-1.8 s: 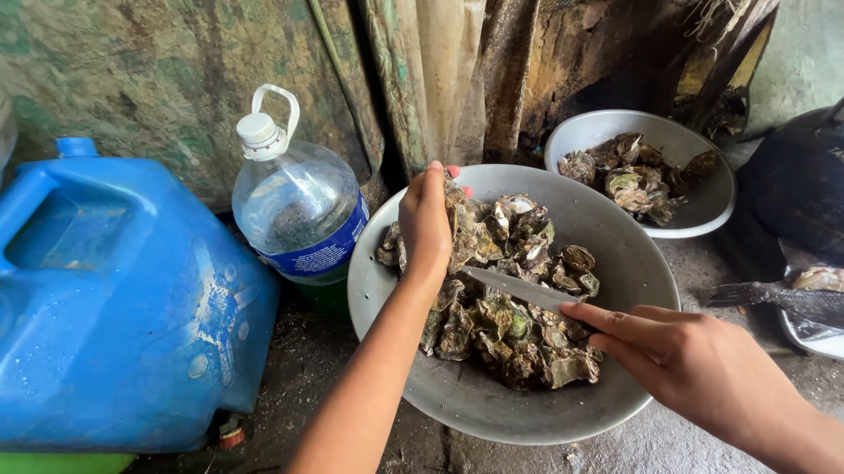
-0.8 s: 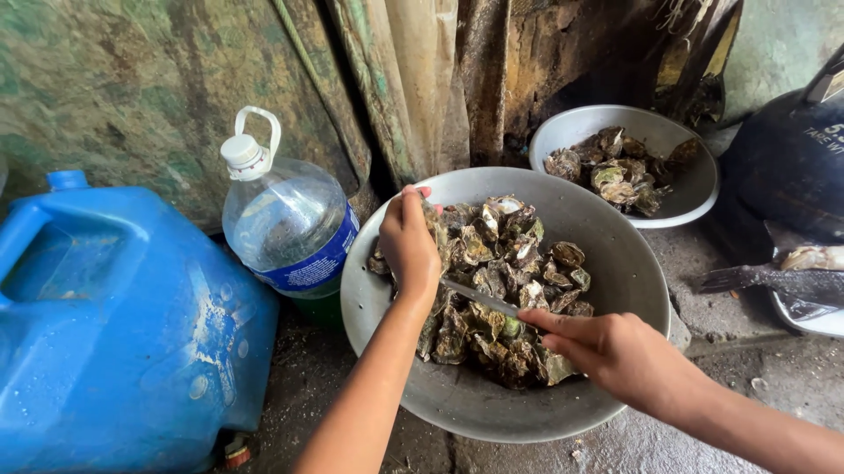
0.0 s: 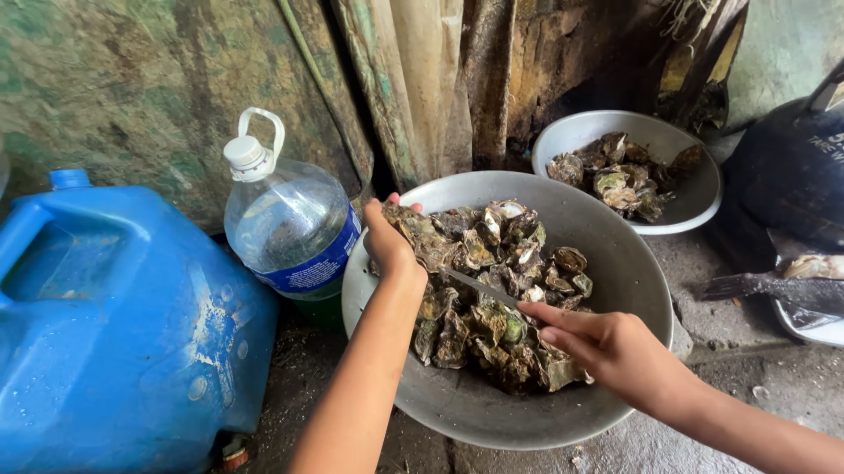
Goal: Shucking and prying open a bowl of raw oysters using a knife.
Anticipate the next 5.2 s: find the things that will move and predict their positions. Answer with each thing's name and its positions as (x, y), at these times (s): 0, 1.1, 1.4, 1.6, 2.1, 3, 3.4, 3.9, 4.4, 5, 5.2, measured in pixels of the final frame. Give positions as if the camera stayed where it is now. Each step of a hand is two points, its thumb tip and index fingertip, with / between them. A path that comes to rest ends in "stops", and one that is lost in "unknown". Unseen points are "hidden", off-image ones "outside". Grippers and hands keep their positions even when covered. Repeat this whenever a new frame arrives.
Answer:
kitchen knife: (496, 294) (496, 276) (548, 288) (560, 276) (542, 277) (555, 264) (544, 273) (569, 258) (583, 257) (709, 198) (750, 182)
rough brown oyster: (421, 237) (412, 229) (427, 226) (443, 228) (450, 235) (461, 236) (466, 233) (476, 215) (480, 199) (508, 221) (571, 167)
left hand: (371, 198)/(394, 194) (360, 206)/(385, 199) (416, 190)/(436, 191) (440, 196)/(453, 196) (427, 173)/(426, 198) (449, 198)/(450, 211) (464, 216)/(454, 202) (487, 243)/(472, 187) (483, 235)/(480, 204) (497, 226)/(481, 199) (552, 161)/(523, 163)
right hand: (547, 341)/(527, 309) (539, 320)/(519, 277) (604, 339)/(586, 302) (621, 327)/(599, 288) (602, 334)/(570, 282) (608, 318)/(592, 274) (600, 325)/(583, 281) (622, 310)/(607, 275) (643, 307)/(619, 272) (756, 251)/(735, 219) (810, 249)/(794, 215)

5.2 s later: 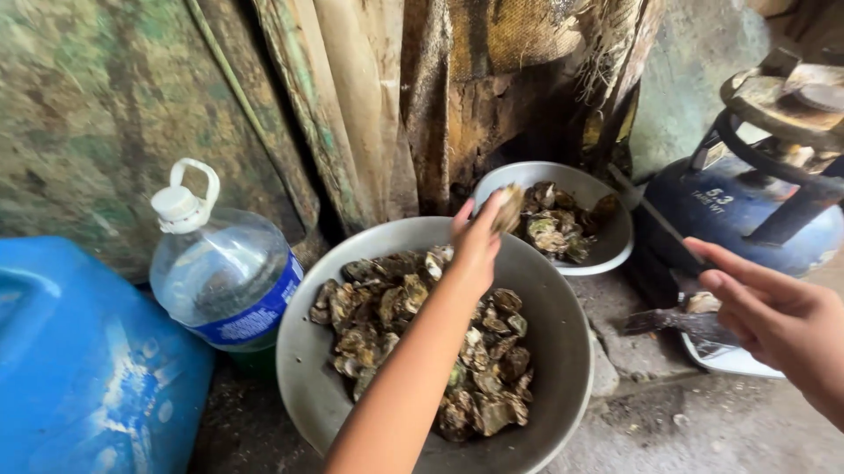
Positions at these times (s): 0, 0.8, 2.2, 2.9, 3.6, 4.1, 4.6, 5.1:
kitchen knife: (659, 220) (597, 248) (549, 272) (533, 295) (500, 303) (502, 307) (495, 310) (491, 317)
rough brown oyster: (506, 208) (512, 181) stops
small grey oyster: hidden hidden (418, 238) (406, 244) (416, 260) (430, 256) (424, 265) (422, 277)
left hand: (493, 201)/(470, 202) (434, 311)/(449, 308) (397, 232)/(404, 217) (376, 218)/(405, 220) (398, 221)/(427, 230) (413, 230)/(445, 231) (409, 242)/(436, 239) (410, 251)/(433, 250)
right hand: (711, 280)/(699, 248) (646, 296)/(635, 260) (588, 320)/(579, 287) (577, 345)/(565, 305) (551, 357)/(524, 309) (559, 362)/(528, 317) (556, 365)/(515, 318) (551, 366)/(509, 323)

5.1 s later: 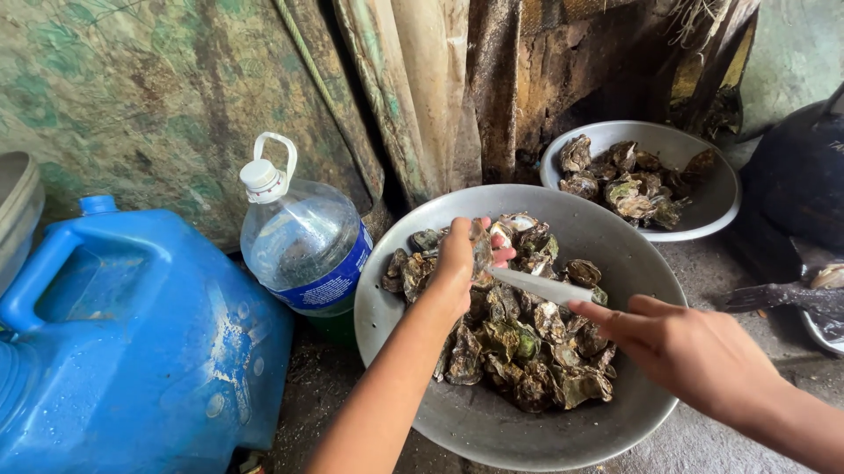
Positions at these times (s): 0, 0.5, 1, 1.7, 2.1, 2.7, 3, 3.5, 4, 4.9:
kitchen knife: (554, 291) (552, 291) (542, 288) (549, 285) (558, 282) (635, 359) (637, 372) (665, 319) (645, 259) (606, 274)
small grey oyster: (480, 250) (477, 252) (467, 250) (477, 249) (479, 241) (496, 232) (515, 213) hidden hidden hidden
large greenish-brown oyster: (583, 386) (583, 386) (583, 386) (583, 386) (583, 386) (583, 386) (583, 386) (583, 386) (596, 329) (507, 233)
left hand: (469, 224)/(491, 224) (464, 226)/(487, 225) (456, 224)/(478, 227) (460, 225)/(491, 231) (464, 217)/(496, 223) (501, 227)/(505, 219) (514, 186)/(517, 197) (578, 285)/(585, 292) (584, 317)/(584, 300) (486, 193)/(527, 188)
right hand: (619, 343)/(573, 298) (609, 343)/(574, 303) (595, 337)/(568, 304) (588, 335)/(563, 290) (595, 306)/(575, 287) (679, 389)/(660, 366) (692, 406)/(665, 384) (747, 375)/(720, 350) (707, 308)/(690, 280) (667, 333)/(632, 278)

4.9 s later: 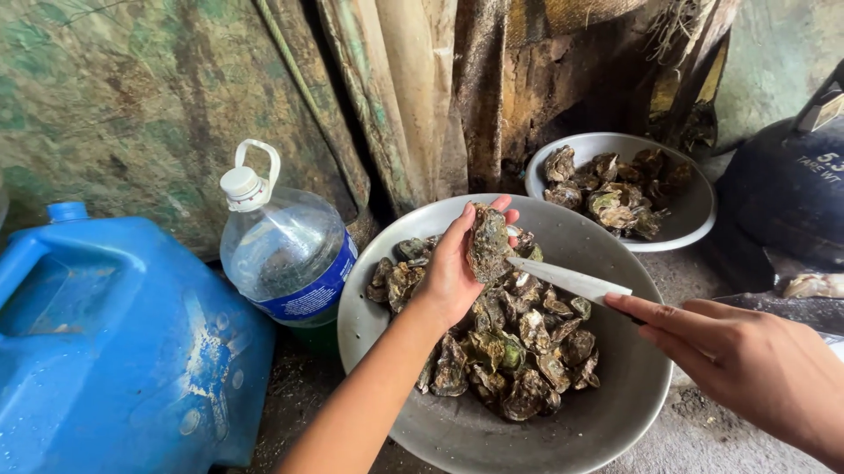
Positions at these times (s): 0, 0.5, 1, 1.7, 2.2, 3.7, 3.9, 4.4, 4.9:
kitchen knife: (585, 284) (591, 280) (587, 286) (555, 289) (554, 283) (557, 280) (543, 291) (557, 292) (561, 293)
large greenish-brown oyster: (488, 245) (488, 244) (486, 247) (472, 255) (470, 255) (454, 240) (463, 232) (481, 219) (484, 218)
left hand: (468, 204)/(508, 200) (465, 204)/(515, 202) (473, 204)/(523, 212) (456, 216)/(494, 222) (451, 221)/(486, 223) (426, 208)/(454, 212) (436, 204)/(452, 193) (454, 207)/(466, 181) (464, 210)/(470, 179)
right hand: (646, 343)/(611, 289) (648, 333)/(621, 286) (648, 339)/(619, 292) (612, 347)/(585, 304) (611, 339)/(577, 290) (611, 338)/(595, 300) (607, 347)/(580, 304) (613, 326)/(593, 307) (612, 318)/(588, 306)

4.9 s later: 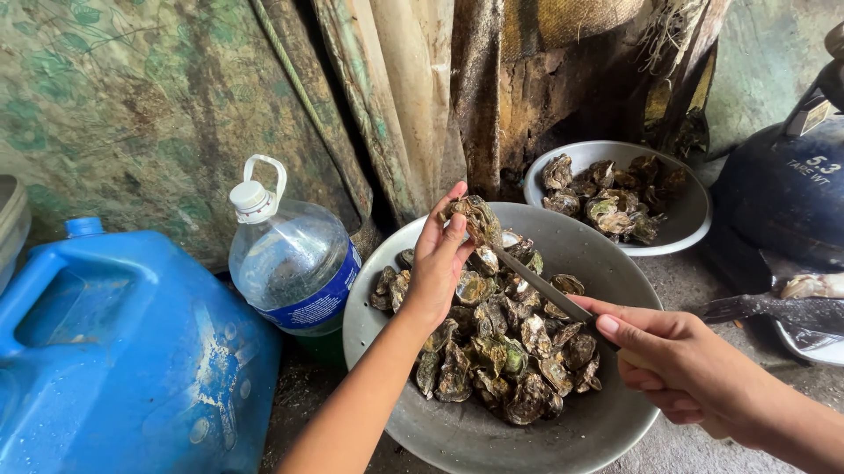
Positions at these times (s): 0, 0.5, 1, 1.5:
left hand: (458, 215)/(464, 186) (458, 213)/(463, 183) (466, 216)/(467, 184) (472, 232)/(467, 204)

